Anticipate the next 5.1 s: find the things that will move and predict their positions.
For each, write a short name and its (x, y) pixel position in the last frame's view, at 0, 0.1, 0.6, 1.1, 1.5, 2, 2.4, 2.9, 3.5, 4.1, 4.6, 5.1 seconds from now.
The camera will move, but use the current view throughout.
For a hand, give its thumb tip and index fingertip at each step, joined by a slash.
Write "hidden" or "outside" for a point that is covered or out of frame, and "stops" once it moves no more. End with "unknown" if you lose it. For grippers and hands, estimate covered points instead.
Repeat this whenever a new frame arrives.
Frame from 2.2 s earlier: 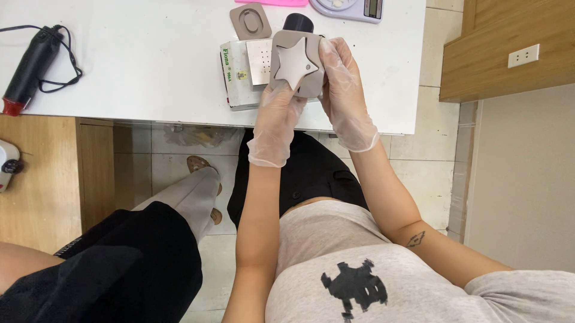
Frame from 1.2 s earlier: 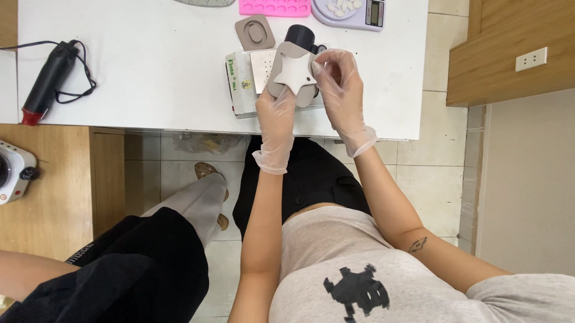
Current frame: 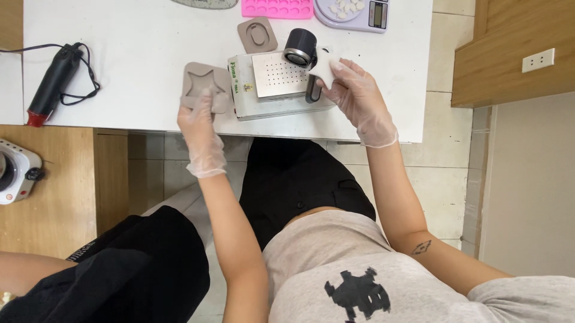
taupe silicone star mold: (206, 87) (197, 95) (202, 109) (203, 103) (190, 102) (248, 97) (261, 91) (262, 84) (264, 80) (271, 81) (271, 84) (275, 89)
white star-shaped casting: (325, 68) (329, 71) (316, 74) (315, 69) (315, 70) (285, 70) (267, 82) (268, 81) (269, 76) (279, 80) (275, 85) (281, 87)
left hand: (211, 92)/(200, 81) (198, 96)/(191, 88) (204, 110)/(198, 105) (216, 106)/(175, 93) (200, 99)/(179, 87) (231, 104)/(246, 90) (248, 102)/(260, 84) (255, 102)/(268, 86) (253, 93)/(265, 79) (279, 98)/(274, 79) (287, 103)/(281, 84) (293, 109)/(289, 90)
right hand: (336, 62)/(329, 65) (338, 59)/(332, 60) (327, 67)/(319, 69) (329, 66)/(320, 63) (332, 65)/(323, 71) (294, 87)/(295, 65) (279, 101)/(270, 82) (274, 109)/(271, 82) (277, 114)/(274, 79) (305, 93)/(304, 61) (288, 113)/(279, 71) (286, 112)/(284, 61)

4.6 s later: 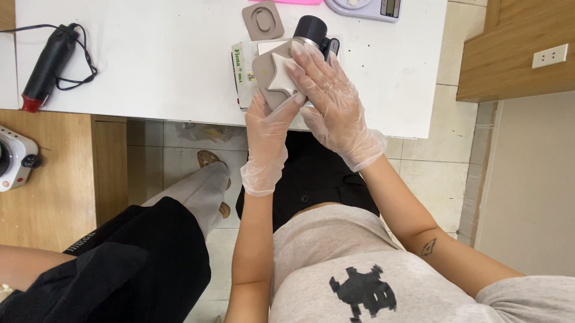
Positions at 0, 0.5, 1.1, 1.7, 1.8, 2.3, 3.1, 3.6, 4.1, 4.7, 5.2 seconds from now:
taupe silicone star mold: (281, 74) (285, 80) (291, 82) (315, 96) (316, 97) (318, 86) (198, 94) (198, 104) stops
white star-shaped casting: (286, 75) (291, 78) (298, 77) hidden hidden hidden (339, 75) (317, 75) (283, 101) (273, 58) (285, 65)
black handheld fan: (316, 37) (316, 37) (316, 37) (316, 37) (316, 37) (316, 37) (316, 37) (316, 37) (315, 43) (323, 41) (312, 53)
left hand: (297, 95)/(291, 75) (302, 102)/(298, 81) (304, 101)/(300, 79) (342, 112)/(311, 78) (344, 112)/(310, 80) (323, 106)/(312, 84) (180, 96)/(190, 91) (240, 94)/(252, 81) (269, 99)/(281, 86) (268, 43)/(272, 43) (278, 46)/(286, 46)
right hand: (298, 106)/(290, 61) (296, 105)/(296, 50) (345, 79)/(314, 35) (332, 64)/(281, 47) (336, 61)/(283, 45) (352, 47)/(309, 29) (370, 28)/(339, 3) (351, 31)/(320, 9) (307, 51)/(323, 34) (321, 54)/(333, 31) (332, 18)/(305, 43)

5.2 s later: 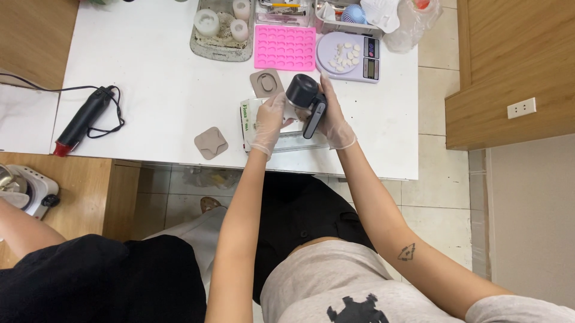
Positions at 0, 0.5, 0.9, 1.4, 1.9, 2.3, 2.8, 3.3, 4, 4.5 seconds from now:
black handheld fan: (309, 100) (314, 91) (329, 87) outside (521, 98) (433, 123) (549, 193) (474, 161) (459, 211) (462, 203)
left hand: (282, 96)/(288, 96) (282, 100)/(272, 94) (290, 113)/(270, 98) (468, 235)/(366, 105) unknown
right hand: (325, 74)/(304, 93) (329, 73)/(312, 81) (331, 88)/(326, 78) (537, 118)/(534, 65) (482, 102)/(461, 91) (405, 119)/(388, 101) (524, 203)/(472, 185) (421, 141)/(421, 125) (408, 206)/(398, 177) (403, 191)/(395, 164)

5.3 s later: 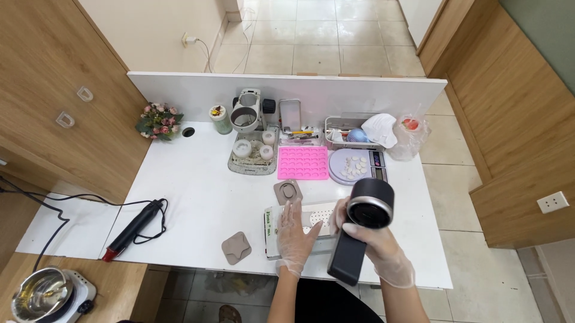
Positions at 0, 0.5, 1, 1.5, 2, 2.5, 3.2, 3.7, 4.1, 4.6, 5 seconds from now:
black handheld fan: (363, 221) (334, 219) (320, 217) (318, 211) (319, 213) stops
right hand: (347, 229)/(345, 215) (326, 227)/(329, 213) (316, 226)/(315, 207) (316, 211)/(314, 201) (320, 202)/(318, 206) (321, 203)/(320, 207) (321, 205)/(319, 211) (324, 204)/(321, 211) (326, 203)/(322, 210) (325, 204)/(319, 208) (324, 206)/(317, 207)

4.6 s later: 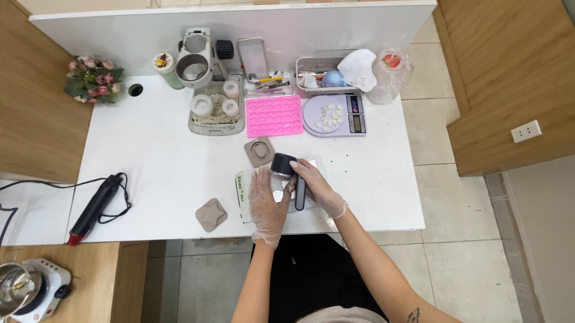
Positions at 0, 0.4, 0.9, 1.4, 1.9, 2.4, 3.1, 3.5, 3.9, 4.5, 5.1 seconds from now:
black handheld fan: (290, 175) (290, 175) (290, 171) (294, 170) (294, 171) (293, 170) (292, 164) stops
left hand: (289, 188)/(266, 168) (288, 187)/(265, 167) (286, 184)/(263, 166) (289, 184)/(265, 169) (291, 187)/(265, 170) (290, 187)/(257, 170) (286, 199)/(251, 183) (295, 206)/(255, 187) (301, 211)/(262, 188) (295, 213)/(267, 190) (294, 216)/(267, 189)

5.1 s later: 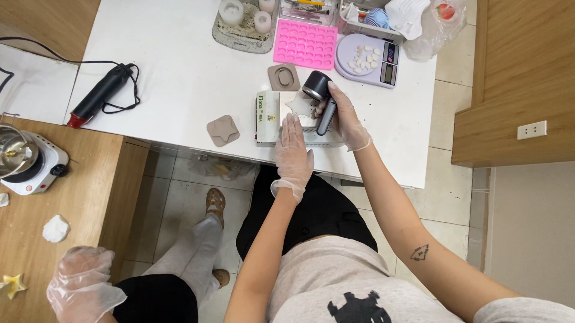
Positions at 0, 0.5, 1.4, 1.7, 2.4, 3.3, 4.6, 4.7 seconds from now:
left hand: (311, 151)/(292, 116) (311, 152)/(293, 117) (312, 152)/(293, 117) (312, 151)/(293, 117) (317, 150)/(286, 117) (311, 136)/(303, 99) (306, 139)/(301, 105) (304, 138)/(301, 104)

